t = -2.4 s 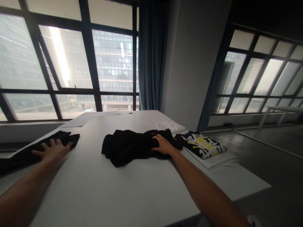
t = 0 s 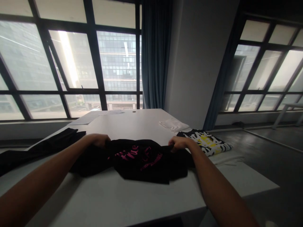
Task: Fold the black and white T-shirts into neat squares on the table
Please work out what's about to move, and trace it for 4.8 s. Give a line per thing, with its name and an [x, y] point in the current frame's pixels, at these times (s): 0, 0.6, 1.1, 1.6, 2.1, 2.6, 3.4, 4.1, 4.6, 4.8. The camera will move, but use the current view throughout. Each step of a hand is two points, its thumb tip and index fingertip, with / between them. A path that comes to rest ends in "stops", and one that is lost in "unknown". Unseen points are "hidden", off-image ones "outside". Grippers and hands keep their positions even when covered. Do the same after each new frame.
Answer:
black T-shirt with pink lettering: [135, 160] [121, 126] [121, 128] [120, 130] [119, 133] [120, 140] [121, 139] [122, 154] [124, 147] [125, 144]
left hand: [100, 150]/[105, 149] [106, 120]/[101, 116] [105, 155]/[107, 146] [84, 149]/[90, 143] [78, 128]/[84, 137] [100, 158]/[100, 145] [96, 161]/[98, 162] [96, 140]/[94, 133] [102, 111]/[100, 113] [108, 112]/[107, 108]
right hand: [173, 152]/[170, 150] [147, 121]/[149, 117] [152, 137]/[151, 132] [151, 132]/[149, 130] [156, 125]/[156, 126] [165, 140]/[160, 137] [173, 142]/[165, 139] [161, 138]/[161, 132] [156, 117]/[157, 116] [150, 121]/[153, 114]

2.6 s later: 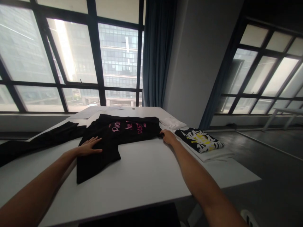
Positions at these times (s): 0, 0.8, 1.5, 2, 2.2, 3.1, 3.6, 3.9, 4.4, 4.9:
black T-shirt with pink lettering: [121, 136] [123, 134] [122, 149] [124, 142] [126, 140] [122, 144] [120, 145] [117, 145] [116, 142] [121, 133]
left hand: [101, 151]/[101, 139] [99, 154]/[101, 155] [98, 134]/[96, 128] [104, 107]/[101, 109] [109, 108]/[108, 104] [99, 128]/[100, 128] [70, 157]/[79, 155] [57, 168]/[74, 162] [64, 158]/[67, 159] [79, 134]/[78, 137]
right hand: [164, 137]/[159, 134] [171, 139]/[164, 136] [160, 135]/[160, 129] [155, 115]/[156, 114] [150, 119]/[153, 112] [153, 132]/[155, 127] [175, 144]/[168, 141] [173, 154]/[168, 149] [170, 144]/[170, 145] [165, 128]/[167, 128]

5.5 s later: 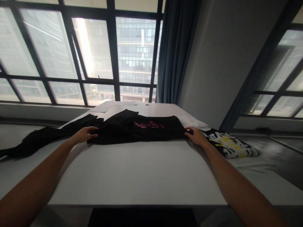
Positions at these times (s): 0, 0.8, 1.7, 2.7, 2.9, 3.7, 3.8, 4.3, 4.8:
black T-shirt with pink lettering: [138, 129] [139, 135] [142, 135] [139, 135] [139, 135] [139, 137] [138, 138] [144, 138] [146, 137]
left hand: [99, 135]/[98, 130] [95, 147]/[106, 133] [114, 129]/[112, 124] [101, 139]/[94, 136] unknown
right hand: [186, 133]/[185, 130] [187, 140]/[188, 134] [181, 135]/[182, 132] [187, 137]/[191, 132] [191, 140]/[189, 134] [188, 142]/[190, 139] [187, 142]/[188, 140] [189, 135]/[188, 136] [187, 139]/[184, 134]

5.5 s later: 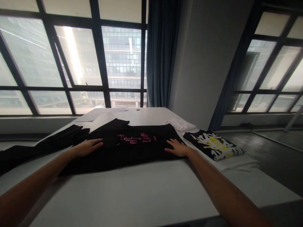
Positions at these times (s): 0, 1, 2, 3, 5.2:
black T-shirt with pink lettering: [129, 146] [129, 151] [127, 149] [131, 153] [149, 145]
left hand: [102, 144]/[103, 139] [107, 126]/[104, 129] [100, 115]/[101, 114] [91, 149]/[97, 143] unknown
right hand: [164, 148]/[167, 140] [159, 128]/[161, 128] [163, 128]/[161, 126] [176, 137]/[171, 135] [181, 139]/[182, 141]

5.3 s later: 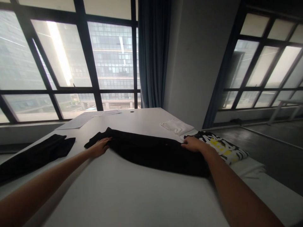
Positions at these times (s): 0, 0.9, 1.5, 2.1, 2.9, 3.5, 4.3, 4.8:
black T-shirt with pink lettering: [149, 153] [139, 146] [128, 173] [127, 175] [131, 182] [125, 195] [117, 160] [117, 158]
left hand: [112, 147]/[113, 142] [136, 160]/[135, 153] [99, 183]/[101, 183] outside/[126, 189] outside/[111, 210] unknown
right hand: [182, 146]/[184, 148] [166, 150]/[169, 149] [164, 180]/[158, 171] [151, 173]/[143, 159] [170, 169]/[155, 160] [159, 187]/[153, 188] [140, 161]/[135, 149] [134, 150]/[137, 143]

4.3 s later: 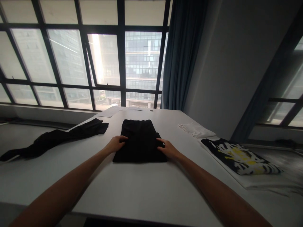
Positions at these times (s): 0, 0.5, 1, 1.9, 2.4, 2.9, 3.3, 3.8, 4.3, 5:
black T-shirt with pink lettering: [140, 143] [139, 143] [139, 143] [139, 141] [139, 141] [139, 141] [140, 142] [139, 143] [139, 152] [138, 150]
left hand: [125, 143]/[127, 138] [125, 137]/[121, 135] [123, 131]/[123, 130] [124, 132]/[123, 133] [120, 156]/[113, 157] [117, 153]/[111, 154] [114, 156]/[108, 156] [115, 155]/[114, 149] [112, 157]/[114, 149] [118, 135]/[117, 134]
right hand: [158, 148]/[155, 138] [153, 139]/[156, 135] [156, 133]/[156, 132] [155, 134]/[156, 131] [159, 153]/[166, 156] [163, 154]/[168, 155] [168, 156]/[173, 157] [162, 153]/[166, 149] [167, 163]/[170, 157] [157, 138]/[157, 133]

